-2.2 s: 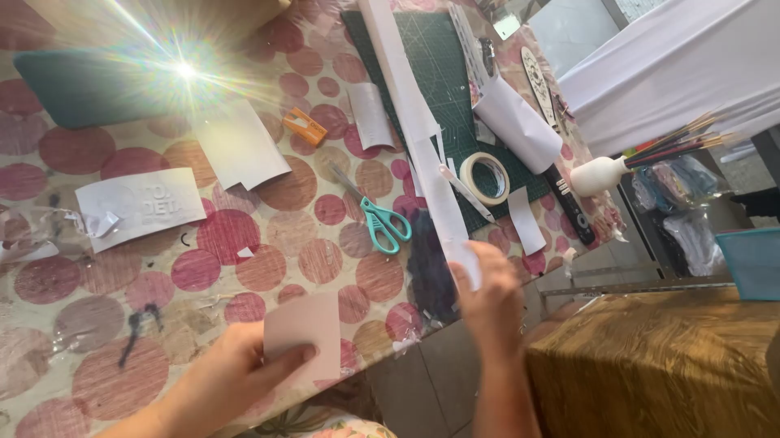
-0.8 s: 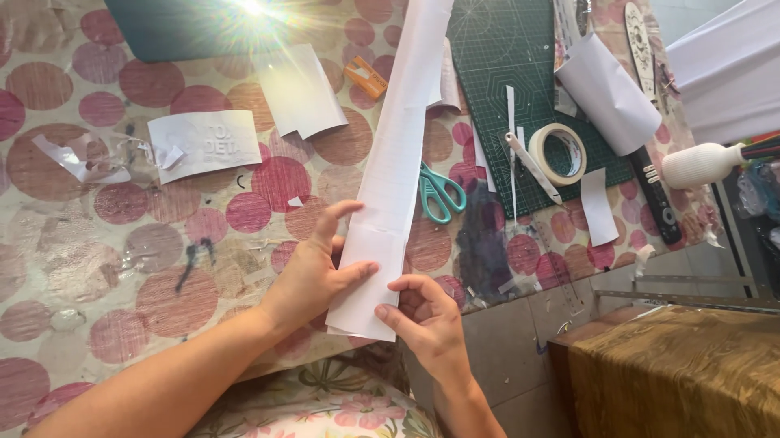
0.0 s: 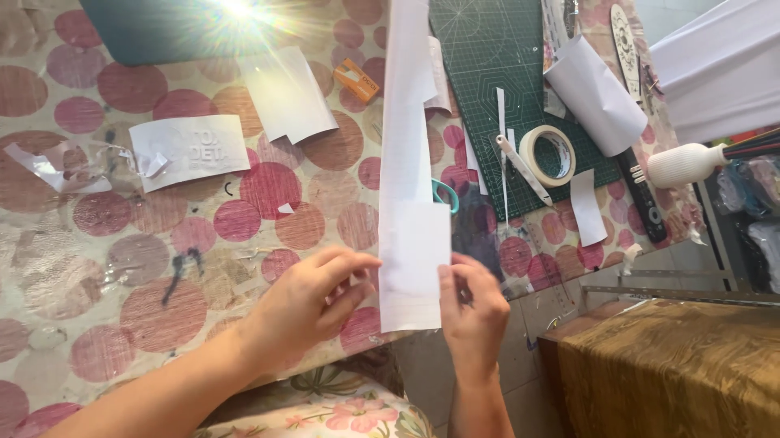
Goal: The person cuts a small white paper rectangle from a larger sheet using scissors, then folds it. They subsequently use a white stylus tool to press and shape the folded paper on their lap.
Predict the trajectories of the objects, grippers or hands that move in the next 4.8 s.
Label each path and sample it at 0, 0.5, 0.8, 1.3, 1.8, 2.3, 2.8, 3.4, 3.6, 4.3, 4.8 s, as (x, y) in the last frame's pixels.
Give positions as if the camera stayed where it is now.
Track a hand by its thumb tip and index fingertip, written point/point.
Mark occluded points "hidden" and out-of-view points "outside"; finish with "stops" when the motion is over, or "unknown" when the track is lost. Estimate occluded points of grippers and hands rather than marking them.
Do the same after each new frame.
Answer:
small white paper rectangle: (414, 262) (358, 261) (350, 253) (347, 244) (340, 236) (343, 242) (353, 255) (371, 280) (381, 272) (350, 236) (351, 239)
long lined paper strip: (407, 152) (416, 165) stops
teal-handled scissors: (442, 193) (442, 193) (441, 183) (477, 212) (406, 330) (387, 302) (394, 301) (456, 269) (463, 282) (377, 321) (374, 309)
left hand: (369, 294)/(383, 268) (386, 266)/(357, 272) (362, 253)/(338, 254) (367, 253)/(334, 252) (348, 255)/(345, 232) (355, 262)/(354, 246) (364, 278)/(362, 266) (375, 303)/(375, 276) (369, 292)/(357, 251) (352, 261)/(348, 222) (353, 263)/(350, 220)
right hand: (443, 272)/(446, 276) (465, 218)/(461, 209) (442, 213)/(444, 195) (497, 250)/(510, 233) (410, 372)/(403, 359) (385, 343)/(383, 352) (385, 337)/(388, 352) (428, 310)/(424, 287) (407, 307)/(428, 278) (388, 373)/(376, 374) (379, 358)/(374, 368)

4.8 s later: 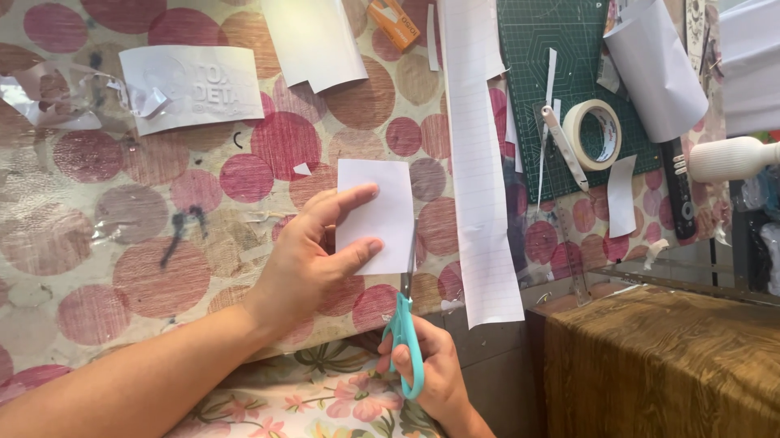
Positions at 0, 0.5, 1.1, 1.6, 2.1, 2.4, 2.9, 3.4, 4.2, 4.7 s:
small white paper rectangle: (375, 217) (373, 220) (383, 233) (395, 256) (390, 259) (384, 280) (386, 293) (385, 296) (386, 309) (390, 323)
teal-handled scissors: (403, 307) (406, 305) (408, 304) (420, 313) (455, 306) (452, 327) (451, 328) (448, 327) (466, 316) (484, 284)
left hand: (377, 245)/(376, 194) (376, 244)/(370, 190) (384, 259)/(385, 207) (396, 283)/(401, 228) (375, 274)/(406, 253) (373, 282)/(408, 268) (365, 293)/(407, 285) (365, 294)/(407, 289) (369, 307)/(408, 296) (384, 325)/(412, 242)
right hand: (395, 348)/(385, 352) (398, 343)/(389, 355) (393, 333)/(392, 352) (399, 324)/(395, 339) (445, 343)/(430, 339) (459, 369)/(449, 373) (457, 371)/(453, 376) (447, 368)/(459, 382) (466, 353)/(452, 362) (427, 323)/(444, 282)

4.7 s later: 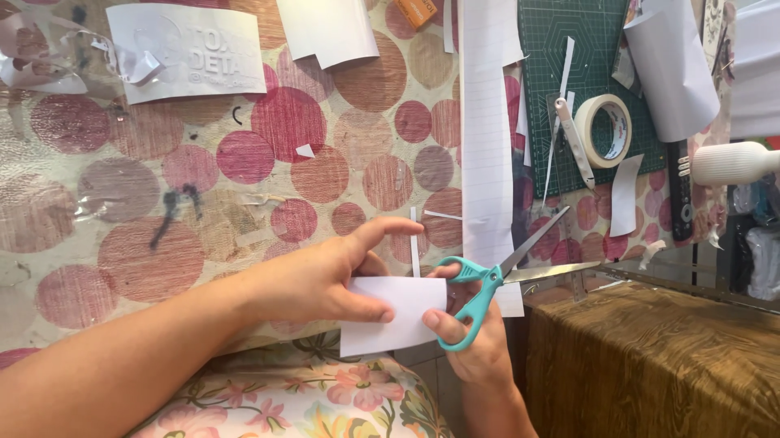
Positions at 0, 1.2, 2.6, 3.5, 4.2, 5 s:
small white paper rectangle: (394, 314) (385, 211) (394, 221) (407, 248) (410, 258) (400, 243)
teal-handled scissors: (491, 279) (423, 322) (419, 308) (424, 315) (423, 323) (580, 258)
left hand: (390, 317)/(420, 232) (381, 236)/(390, 211) (390, 253)/(405, 209) (398, 281)/(419, 237) (400, 290)/(425, 248) (394, 273)/(414, 234)
right hand: (431, 315)/(450, 274) (423, 371)/(393, 362) (409, 351)/(394, 363) (408, 336)/(398, 355) (405, 327)/(398, 346) (606, 280)/(544, 286)

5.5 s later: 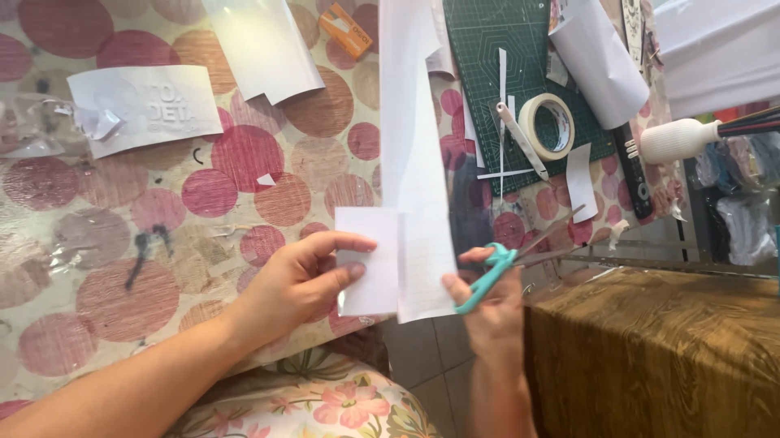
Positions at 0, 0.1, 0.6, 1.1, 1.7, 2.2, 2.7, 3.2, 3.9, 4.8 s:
small white paper rectangle: (368, 260) (373, 266) (354, 264) (356, 268) (346, 268) (351, 264) (351, 269) (355, 272) (358, 275) (363, 308)
long lined paper strip: (411, 148) (402, 147) (376, 147) (377, 150) (374, 143) (386, 126) (387, 123) (391, 122) (401, 92) (420, 45)
teal-handled scissors: (503, 259) (490, 261) (457, 264) (448, 265) (457, 261) (430, 230) (425, 229) (425, 229) (419, 234) (462, 120)
left hand: (356, 272)/(369, 246) (359, 275)/(364, 241) (350, 276)/(364, 251) (348, 272)/(368, 254) (345, 277)/(365, 249) (346, 279)/(369, 246) (348, 278)/(369, 246) (352, 282)/(372, 248) (358, 292)/(377, 257) (358, 309)/(383, 292)
right hand: (445, 276)/(473, 259) (425, 278)/(454, 258) (390, 286)/(417, 261) (380, 293)/(412, 262) (457, 300)/(464, 298) (451, 264)/(468, 262) (445, 262)/(467, 259) (443, 264)/(469, 259) (432, 271)/(456, 265) (426, 149)/(449, 123)

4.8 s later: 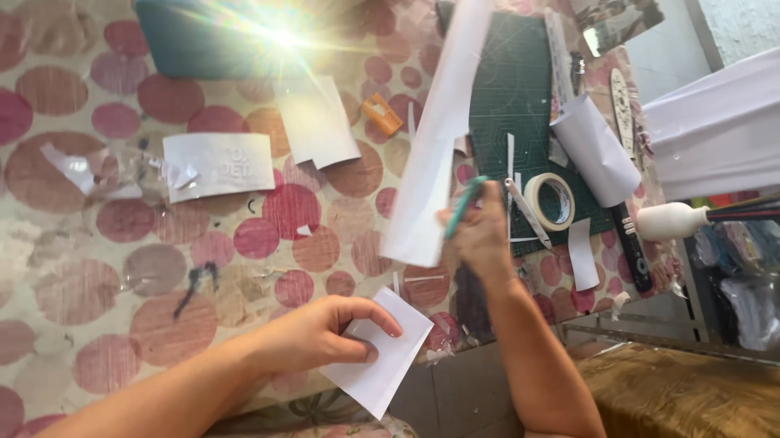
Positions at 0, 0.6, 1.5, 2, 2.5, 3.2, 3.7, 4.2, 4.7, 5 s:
small white paper rectangle: (377, 352) (374, 346) (376, 321) (383, 290) (337, 304) (330, 305) (319, 306) (305, 309) (284, 315) (284, 315)
long lined paper strip: (439, 128) (497, 134) stops
teal-handled scissors: (472, 191) (560, 203) (438, 222) stops
small lined paper piece: (392, 371) (389, 368) (359, 374) (295, 305) (251, 286) (257, 303) (264, 334) (252, 326) (237, 311) (237, 311)
crumpled clear tape with paper scraps: (115, 173) (115, 173) (115, 173) (115, 173) (115, 173) (115, 173) (115, 173) (115, 173) (129, 156) (85, 142)
white card with embossed letters: (218, 164) (218, 164) (218, 164) (218, 164) (218, 164) (218, 164) (218, 164) (218, 164) (218, 164) (179, 139)
left hand: (372, 352)/(395, 338) (371, 349)/(393, 334) (374, 320)/(379, 298) (279, 299)/(303, 271) (246, 277)/(247, 261) (256, 315)/(262, 303) (260, 342)/(262, 334) (244, 313)/(247, 310) (92, 153)/(79, 132) (32, 134)/(35, 113)
right hand: (440, 214)/(461, 194) (525, 225)/(550, 213) (428, 289)/(424, 258) (413, 283)/(414, 271) (362, 305)/(370, 277) (362, 312)/(365, 290) (334, 325)/(362, 284) (338, 312)/(347, 297) (262, 291)/(261, 275) (182, 216)/(179, 174)

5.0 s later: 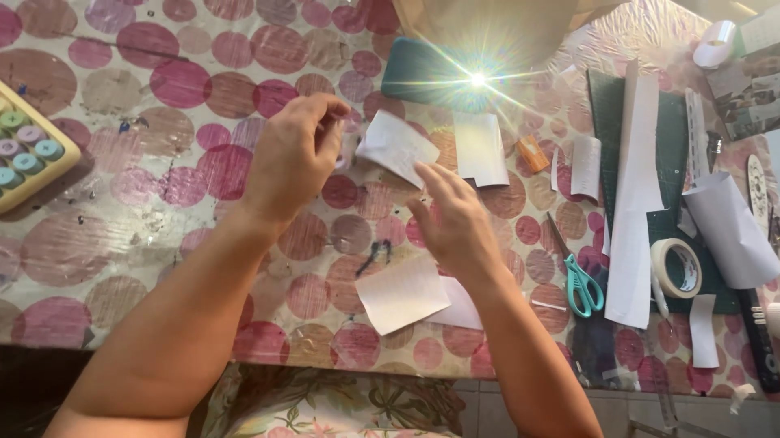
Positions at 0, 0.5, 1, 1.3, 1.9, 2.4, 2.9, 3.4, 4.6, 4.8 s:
crumpled clear tape with paper scraps: (345, 136) (311, 108) (384, 198) (412, 207) (430, 195) (423, 183) (408, 175) (403, 171) (394, 180) (392, 176)
left hand: (340, 124)/(348, 112) (286, 74)/(295, 58) (368, 145)/(388, 147) (386, 147)/(408, 195) (396, 175)/(427, 188) (412, 197)/(416, 172) (402, 187)/(404, 168) (391, 181)/(394, 164) (368, 152)/(384, 163) (361, 142)/(380, 158)
right hand: (411, 203)/(417, 172) (410, 170)/(407, 158) (403, 210)/(406, 197) (450, 199)/(442, 193) (462, 186)/(456, 181) (451, 194)/(453, 158) (410, 232)/(451, 187) (435, 202)/(460, 185) (434, 204)/(427, 192) (439, 210)/(433, 189)

